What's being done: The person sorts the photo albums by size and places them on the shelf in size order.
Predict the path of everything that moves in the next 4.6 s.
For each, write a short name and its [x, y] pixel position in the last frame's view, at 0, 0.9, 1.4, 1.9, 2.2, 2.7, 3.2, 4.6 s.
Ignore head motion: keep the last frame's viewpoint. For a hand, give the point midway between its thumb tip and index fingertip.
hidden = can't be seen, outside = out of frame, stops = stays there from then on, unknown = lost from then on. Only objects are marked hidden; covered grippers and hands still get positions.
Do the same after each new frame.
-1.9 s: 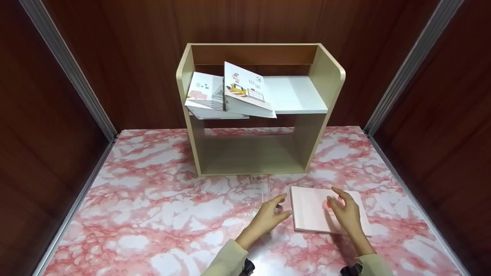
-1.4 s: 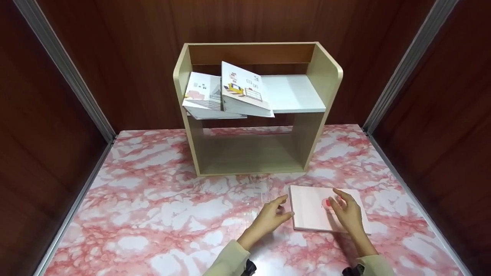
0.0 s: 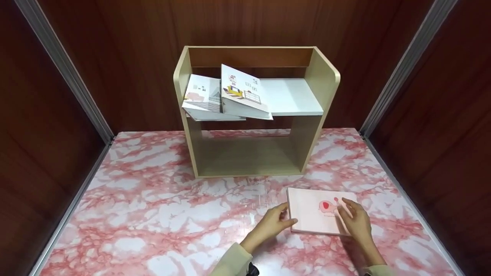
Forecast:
right hand: [344, 200] [353, 205] [354, 205] [356, 207] [357, 206] [358, 209] stops

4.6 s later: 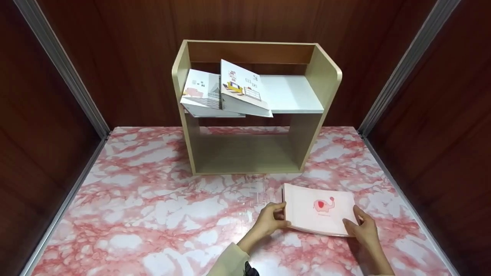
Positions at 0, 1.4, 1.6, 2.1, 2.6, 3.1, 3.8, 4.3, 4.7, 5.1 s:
pink photo album with elephant cover: [319, 210] [314, 205] [314, 204] [312, 202] [311, 201] [309, 201] [305, 200] [304, 199] [302, 197] [299, 196]
left hand: [292, 211] [284, 206] [285, 205] [282, 204] [280, 203] [278, 203] [273, 203] [272, 202] [270, 201] [267, 199]
right hand: [353, 210] [347, 204] [347, 204] [344, 202] [344, 201] [337, 200] [335, 198] [333, 197] [331, 195] [329, 193]

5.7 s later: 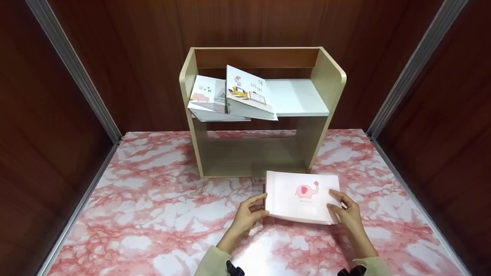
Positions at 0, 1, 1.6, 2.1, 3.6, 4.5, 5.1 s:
pink photo album with elephant cover: [303, 197] [297, 196] [295, 195] [291, 196] [284, 194] [279, 193] [276, 192]
left hand: [271, 201] [265, 201] [264, 200] [261, 201] [253, 200] [248, 200] [245, 199]
right hand: [333, 195] [326, 193] [324, 191] [322, 192] [314, 189] [310, 187] [306, 186]

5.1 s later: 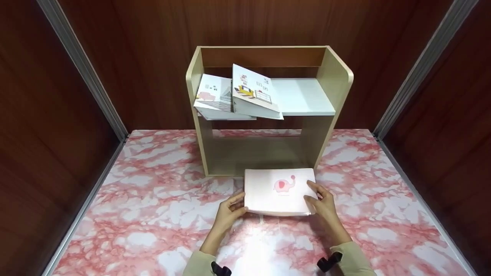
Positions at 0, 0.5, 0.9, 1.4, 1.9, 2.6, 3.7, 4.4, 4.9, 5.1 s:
pink photo album with elephant cover: [281, 192] [277, 189] [274, 189] [271, 189] [270, 188] [266, 186] [260, 184] [258, 185] stops
left hand: [250, 198] [247, 197] [244, 196] [241, 196] [239, 195] [236, 194] [230, 193] [228, 192] stops
right hand: [311, 186] [308, 184] [305, 183] [301, 183] [299, 182] [295, 180] [289, 178] [286, 178] [283, 182] [281, 185]

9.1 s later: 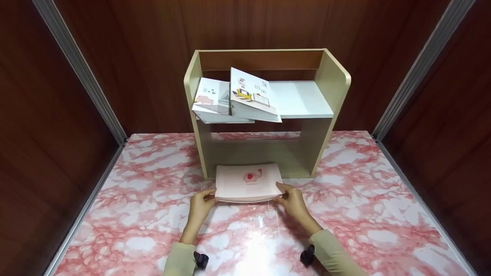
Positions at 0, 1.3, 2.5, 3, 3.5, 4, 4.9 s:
left hand: [221, 191] [219, 190] [218, 188] [217, 188] [217, 186] [216, 185] [215, 182]

